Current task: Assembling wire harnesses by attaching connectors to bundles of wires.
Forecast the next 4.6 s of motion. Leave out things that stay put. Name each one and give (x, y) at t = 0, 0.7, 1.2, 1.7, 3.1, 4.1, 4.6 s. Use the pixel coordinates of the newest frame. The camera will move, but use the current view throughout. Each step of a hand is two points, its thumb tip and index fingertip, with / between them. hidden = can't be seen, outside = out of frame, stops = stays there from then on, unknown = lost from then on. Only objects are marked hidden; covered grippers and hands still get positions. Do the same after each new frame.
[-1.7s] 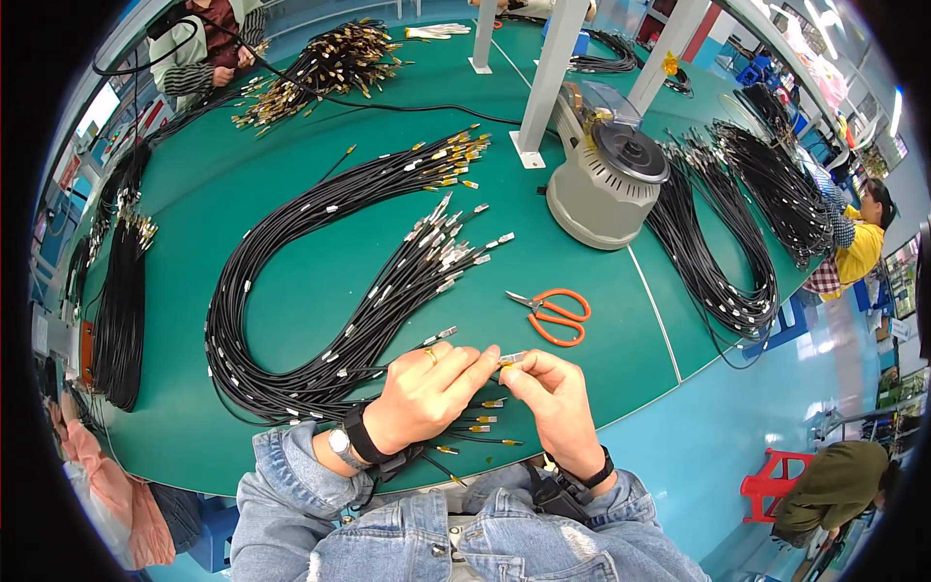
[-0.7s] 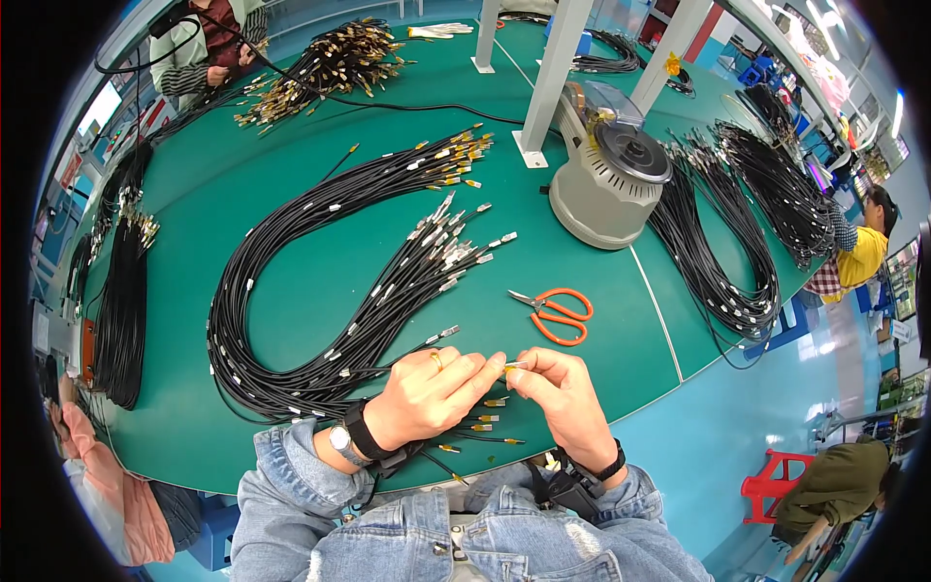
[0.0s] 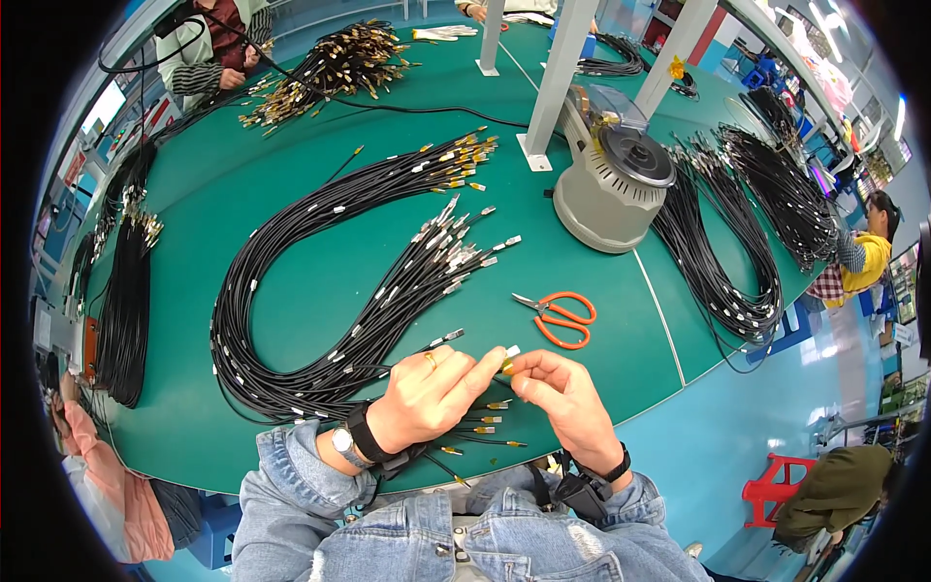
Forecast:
black cable with metal connector: hidden hidden hidden hidden hidden (441, 304) (469, 336)
piece of yellow tape: (508, 368) (507, 357) (507, 355) (508, 358) (533, 361) (533, 361) hidden
piece of yellow tape: hidden hidden hidden hidden hidden (599, 152) (494, 351)
left hand: (474, 372)/(498, 354) (488, 362)/(488, 349) (493, 365)/(488, 360) (492, 368)/(488, 369) (489, 364)/(488, 354) (435, 315)/(432, 303) (465, 348)/(468, 331)
right hand: (515, 378)/(509, 377) (515, 367)/(508, 367) (510, 367)/(505, 366) (512, 369)/(508, 368) (610, 254)/(597, 245) (606, 159)/(595, 158) (500, 356)/(494, 354)

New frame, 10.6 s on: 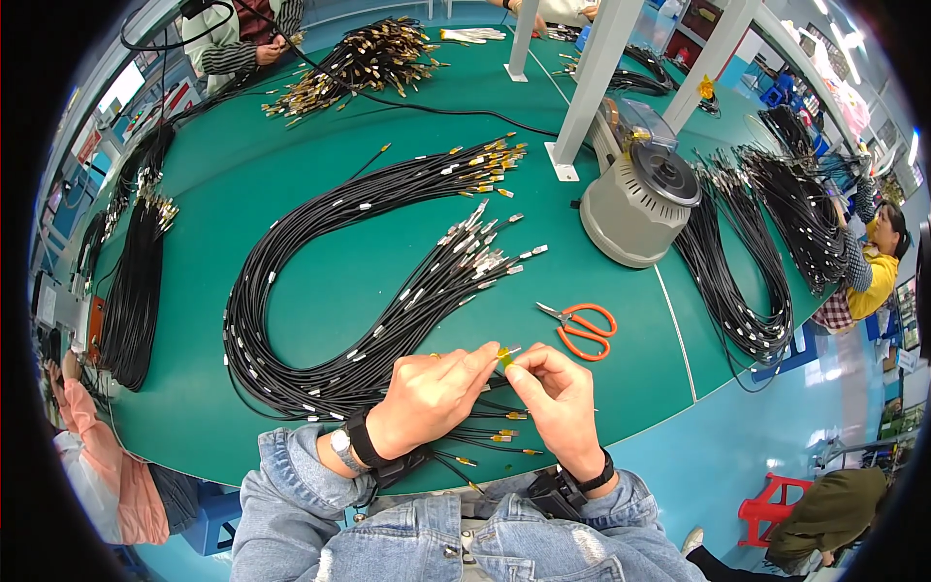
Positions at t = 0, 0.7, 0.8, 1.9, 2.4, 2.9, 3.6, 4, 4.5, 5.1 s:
black cable with metal connector: (495, 356) (491, 362) (491, 362) (486, 374) (510, 380) stops
black cable with metal connector: hidden hidden hidden hidden hidden hidden hidden (473, 290) (507, 280) (505, 284)
piece of yellow tape: (505, 356) (501, 360) (501, 360) (494, 373) (522, 382) (556, 371) stops
left hand: (484, 365)/(495, 347) (490, 366)/(489, 368) (490, 365)/(489, 370) (485, 370)/(484, 407) (507, 372)/(509, 389) (489, 376)/(486, 363) (438, 335)/(437, 316) (445, 307)/(434, 297) (469, 295)/(466, 274) (480, 300)/(479, 292)
right hand: (510, 373)/(508, 374) (506, 371)/(501, 369) (506, 371)/(500, 369) (503, 371)/(496, 360) (537, 372)/(526, 367) (589, 366)/(578, 366) unknown

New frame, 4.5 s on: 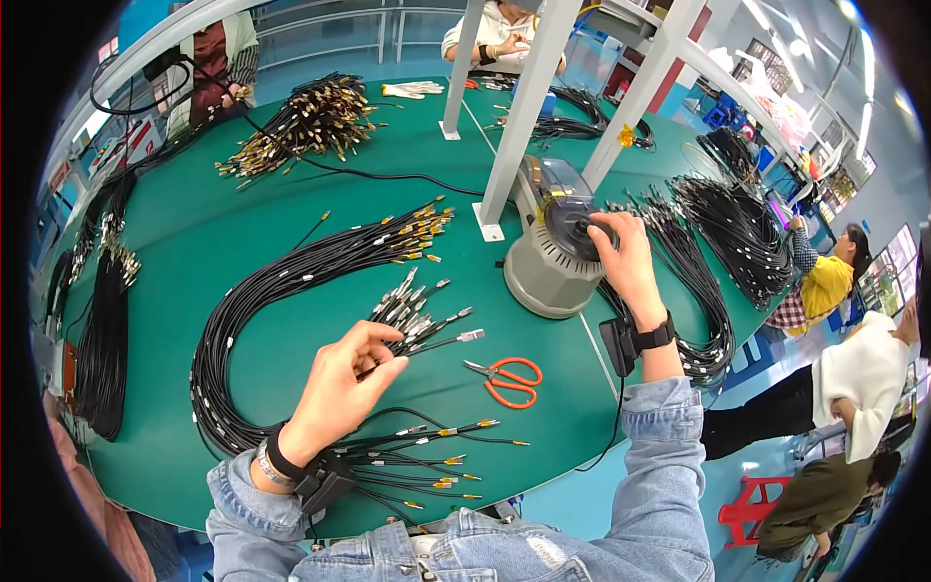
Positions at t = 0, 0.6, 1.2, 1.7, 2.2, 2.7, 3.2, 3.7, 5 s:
black cable with metal connector: (429, 348) (429, 350) (431, 362) (443, 365) (428, 378) (426, 400) (430, 394) (453, 383) (462, 391)
piece of yellow tape: hidden hidden (585, 201) (577, 250) (451, 415) (440, 436) (442, 430) (474, 408) (469, 394)
left hand: (397, 362)/(394, 344) (409, 365)/(407, 358) (411, 375)/(406, 368) (428, 374)/(429, 359) (429, 390)/(429, 404) (436, 420)/(430, 425) (435, 417)/(429, 414) (448, 398)/(448, 391) (456, 404)/(459, 395)
right hand: (595, 229)/(597, 218) (550, 231)/(560, 228) (591, 203)/(593, 212) (582, 250)/(585, 252) (456, 413)/(465, 407) (451, 428)/(461, 425) (447, 434)/(444, 422) (474, 417)/(476, 413) (470, 402)/(473, 401)

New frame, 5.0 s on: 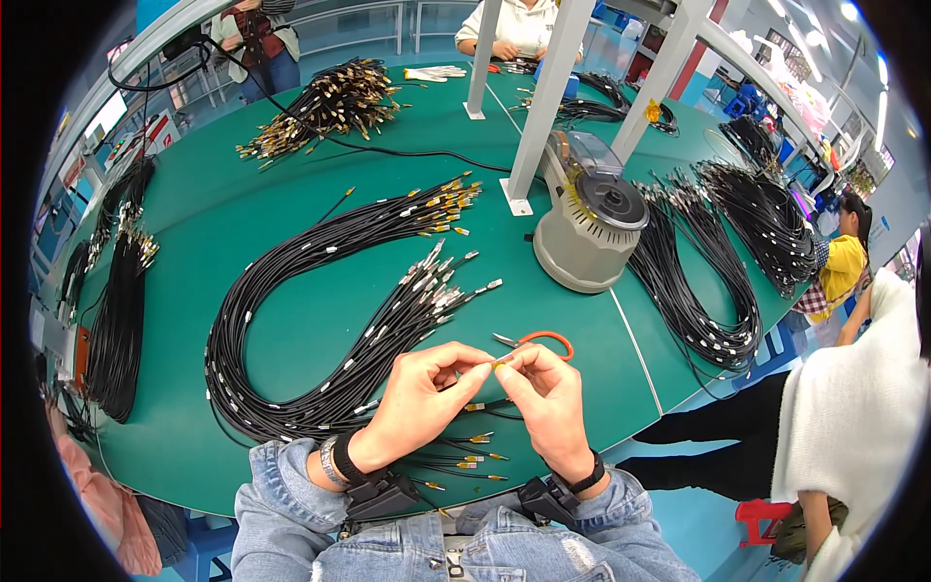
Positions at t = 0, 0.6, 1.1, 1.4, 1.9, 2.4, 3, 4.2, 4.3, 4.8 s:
black cable with metal connector: (492, 361) (493, 363) (493, 362) (492, 364) (489, 366) (484, 370) (480, 363) (475, 379) (474, 380) (472, 397)
piece of yellow tape: (499, 364) (502, 366) (502, 366) (501, 368) (495, 371) (489, 367) (487, 365) (483, 374) (482, 379) (474, 394)
left hand: (485, 374)/(488, 365) (488, 376)/(490, 367) (488, 374)/(491, 366) (489, 376)/(491, 368) (486, 362)/(481, 379) (489, 376)/(488, 370) (467, 376)/(474, 360) (467, 381)/(472, 390) (466, 381)/(473, 395) (466, 392)/(470, 421)
right hand: (500, 372)/(503, 372) (502, 375)/(506, 373) (502, 377)/(505, 376) (502, 377)/(505, 376) (499, 383)/(503, 377) (494, 374)/(497, 369) (491, 379)/(490, 371) (485, 385)/(488, 378) (484, 386)/(489, 376) (480, 395)/(479, 390)

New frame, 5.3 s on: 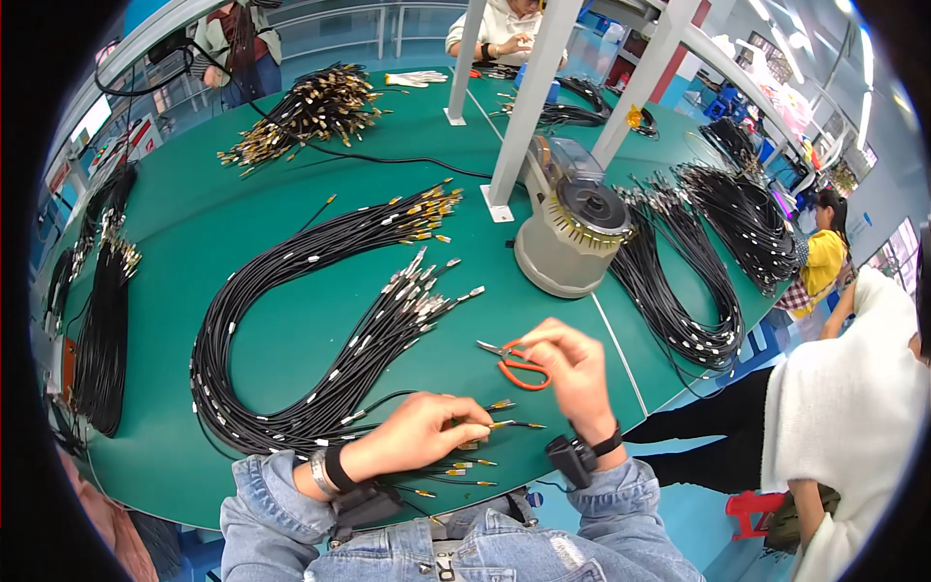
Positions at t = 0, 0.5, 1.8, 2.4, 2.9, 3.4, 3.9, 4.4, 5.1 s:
black cable with metal connector: hidden hidden hidden hidden (420, 343) (449, 352) (448, 367) stops
piece of yellow tape: (498, 425) (500, 404) (500, 404) (500, 404) (500, 404) hidden hidden hidden hidden
piece of yellow tape: hidden hidden (634, 220) (635, 213) (517, 309) (491, 361) (457, 368) stops
left hand: (488, 437)/(487, 429) (467, 419)/(464, 404) unknown
right hand: (532, 350)/(524, 348) (641, 215)/(637, 225) (637, 213)/(637, 219) (648, 215)/(635, 215) (536, 324)/(521, 316) (490, 367)/(489, 367) (457, 379)/(459, 377) stops

